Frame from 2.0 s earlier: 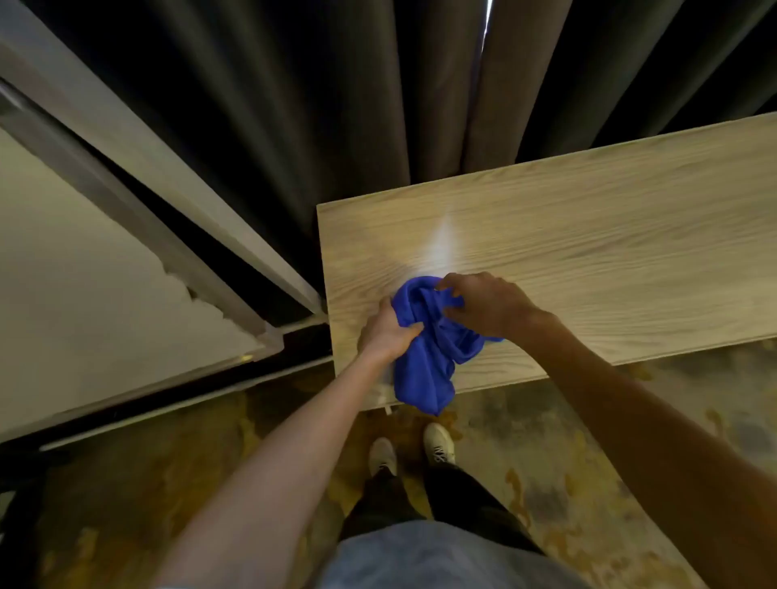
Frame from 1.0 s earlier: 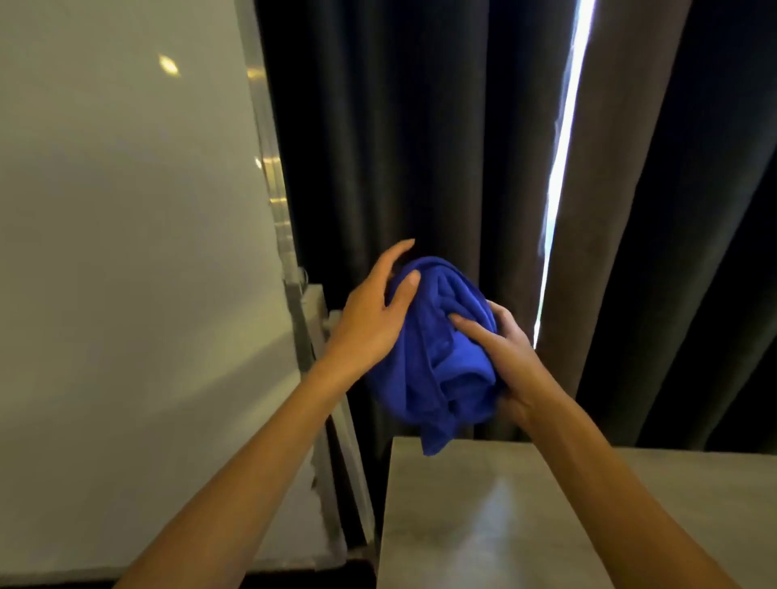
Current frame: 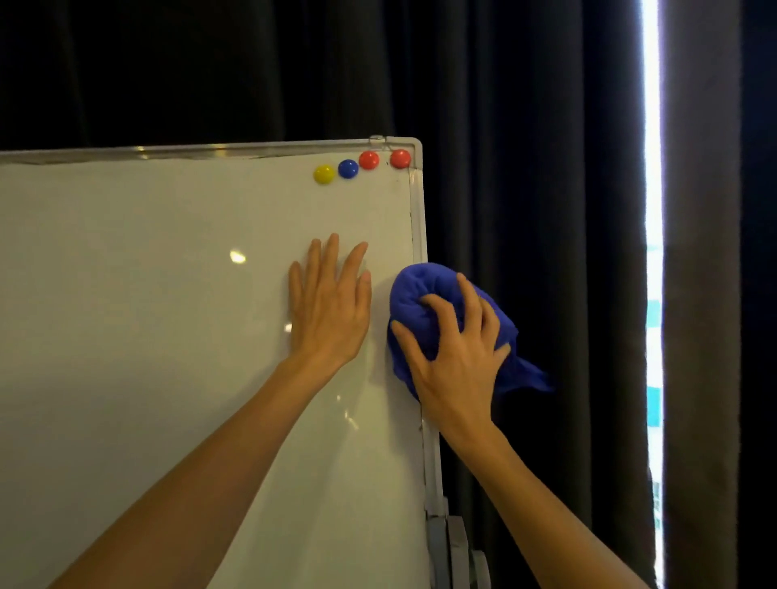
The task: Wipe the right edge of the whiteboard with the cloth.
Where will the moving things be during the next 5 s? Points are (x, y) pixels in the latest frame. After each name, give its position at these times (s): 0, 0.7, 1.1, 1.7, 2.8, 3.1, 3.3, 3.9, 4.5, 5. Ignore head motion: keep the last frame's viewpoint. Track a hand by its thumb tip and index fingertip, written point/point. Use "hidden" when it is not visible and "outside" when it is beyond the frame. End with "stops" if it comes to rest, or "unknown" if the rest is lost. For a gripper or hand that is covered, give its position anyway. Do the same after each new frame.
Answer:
blue cloth: (452, 325) (416, 327) (412, 267) (416, 277) (419, 378) (416, 349) (417, 342) (421, 383) (438, 447) (462, 535)
left hand: (361, 274)/(354, 240) (364, 291)/(353, 247) (368, 296)/(354, 252) (367, 301)/(354, 256) (372, 344)/(355, 298) (374, 353)/(356, 305) (372, 364)/(358, 316) (376, 394)/(361, 344) (379, 429)/(364, 376) (382, 456)/(366, 403)
right hand: (402, 323)/(423, 298) (408, 311)/(421, 284) (405, 237)/(427, 208) (388, 262)/(421, 222) (397, 371)/(433, 328) (396, 332)/(437, 291) (395, 329)/(441, 286) (403, 362)/(449, 319) (420, 441)/(444, 388) (453, 532)/(454, 480)

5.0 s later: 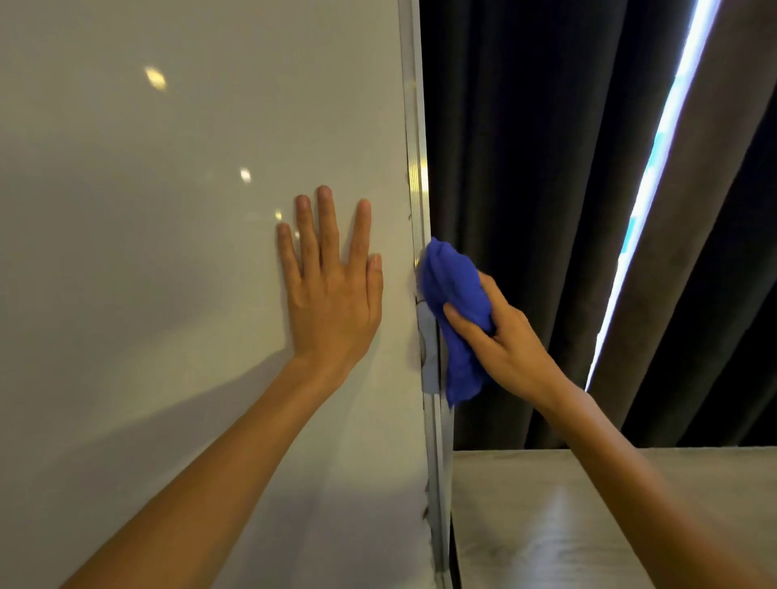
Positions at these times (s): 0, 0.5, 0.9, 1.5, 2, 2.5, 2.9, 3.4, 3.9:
blue cloth: (456, 313) (476, 365) (481, 354) (471, 407) (461, 437) (460, 407) (462, 475) (443, 448) (451, 446)
left hand: (371, 251)/(348, 196) (378, 282)/(355, 232) (390, 312)/(367, 265) (392, 327)/(370, 282) (390, 330)/(369, 284) (391, 335)/(370, 291) (397, 363)/(375, 318) (401, 380)/(377, 335) (401, 383)/(379, 336)
right hand: (449, 312)/(449, 268) (477, 366)/(488, 348) (475, 351)/(504, 316) (437, 432)/(447, 408) (456, 427)/(453, 414) (456, 398)/(472, 364) (462, 450)/(451, 461) (402, 461)/(437, 429) (435, 442)/(450, 413)

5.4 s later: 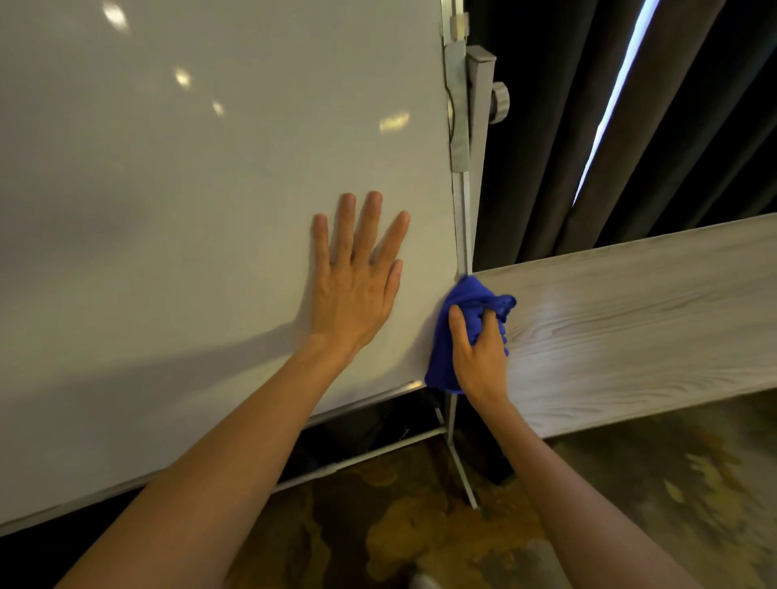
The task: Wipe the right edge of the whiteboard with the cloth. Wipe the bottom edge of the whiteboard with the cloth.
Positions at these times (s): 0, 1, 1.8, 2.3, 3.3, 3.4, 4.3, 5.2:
blue cloth: (466, 328) (474, 349) (388, 389) (373, 396) (279, 428) (272, 433) (215, 455) (152, 476)
left hand: (401, 257)/(397, 203) (405, 296)/(400, 241) (337, 328)/(351, 281) (272, 348)/(283, 301) (213, 362)/(221, 312) (216, 365)/(222, 315) (104, 399)/(101, 352) (55, 425)/(55, 375)
right hand: (454, 307)/(459, 312) (460, 331)/(486, 324) (400, 358)/(426, 384) (382, 368)/(410, 388) (294, 400)/(323, 416) (288, 404)/(317, 424) (224, 432)/(263, 451) (135, 441)/(202, 449)

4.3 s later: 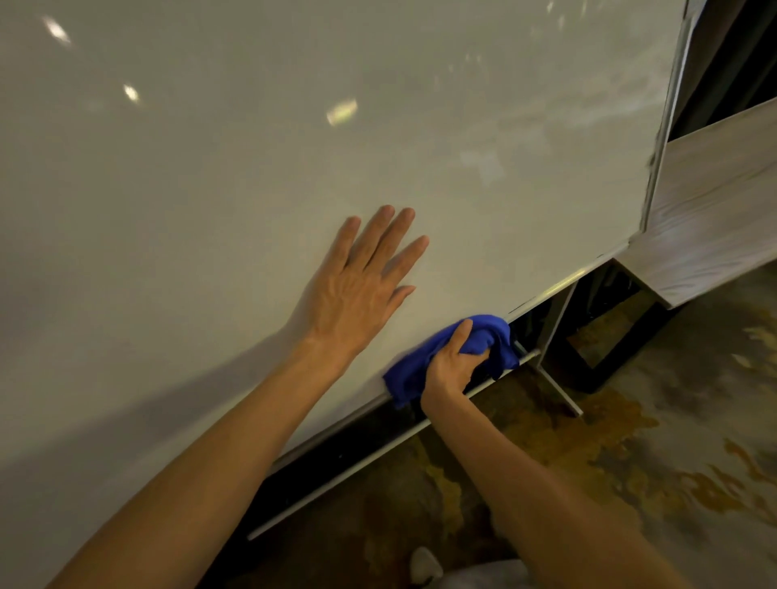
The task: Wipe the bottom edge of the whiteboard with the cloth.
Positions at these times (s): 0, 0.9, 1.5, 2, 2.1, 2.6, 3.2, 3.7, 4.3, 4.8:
blue cloth: (452, 356) (407, 383) (435, 365) (358, 417) (342, 429) (262, 475) (267, 476) (183, 527) (140, 549) (124, 564)
left hand: (415, 286)/(430, 230) (381, 316)/(395, 258) (348, 343)/(357, 289) (271, 389)/(276, 334) (259, 395)/(265, 341) (168, 450)/(168, 399) (121, 472)/(100, 422) (56, 507)/(48, 464) outside outside
right hand: (472, 325)/(487, 347) (396, 349)/(433, 356) (419, 343)/(471, 356) (359, 390)/(388, 397) (341, 402)/(374, 410) (236, 450)/(302, 442) (250, 448)/(300, 443) (161, 498)/(234, 498) (128, 536)/(192, 520) (90, 545)/(178, 527)

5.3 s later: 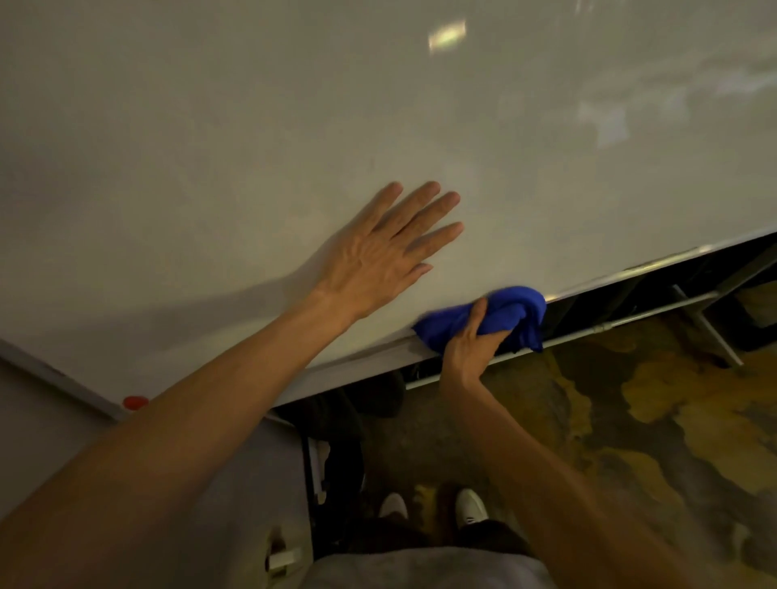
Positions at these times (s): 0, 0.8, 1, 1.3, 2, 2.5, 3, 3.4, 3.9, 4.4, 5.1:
blue cloth: (483, 322) (329, 396) (291, 415) (233, 419) (288, 400) (220, 423) (362, 378) (446, 323) (292, 372) (267, 378) (225, 391)
left hand: (433, 267)/(466, 219) (296, 301)/(313, 254) (258, 312)/(264, 263) (228, 321)/(221, 273) (233, 320)/(230, 273) (229, 320)/(224, 274) (234, 321)/(234, 275) (235, 322)/(231, 278) (231, 322)/(229, 275) (235, 321)/(234, 273) (211, 319)/(200, 277)

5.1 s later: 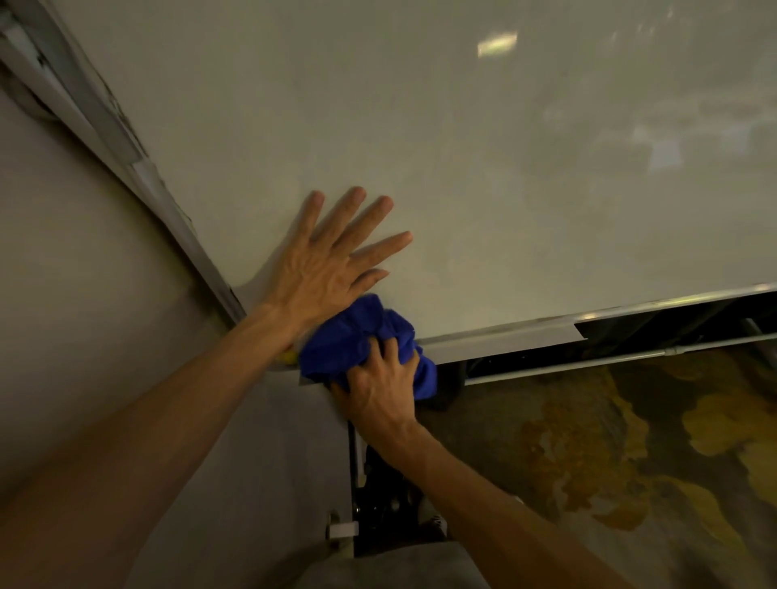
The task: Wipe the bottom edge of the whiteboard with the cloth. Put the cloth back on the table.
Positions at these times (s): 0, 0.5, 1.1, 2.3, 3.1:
blue cloth: (364, 345) (463, 327) (554, 310) outside outside
left hand: (387, 268)/(405, 221) (386, 266)/(407, 221) (415, 266)/(444, 228) outside outside
right hand: (334, 379)/(351, 340) (433, 362)/(455, 335) (522, 346)/(549, 315) outside outside

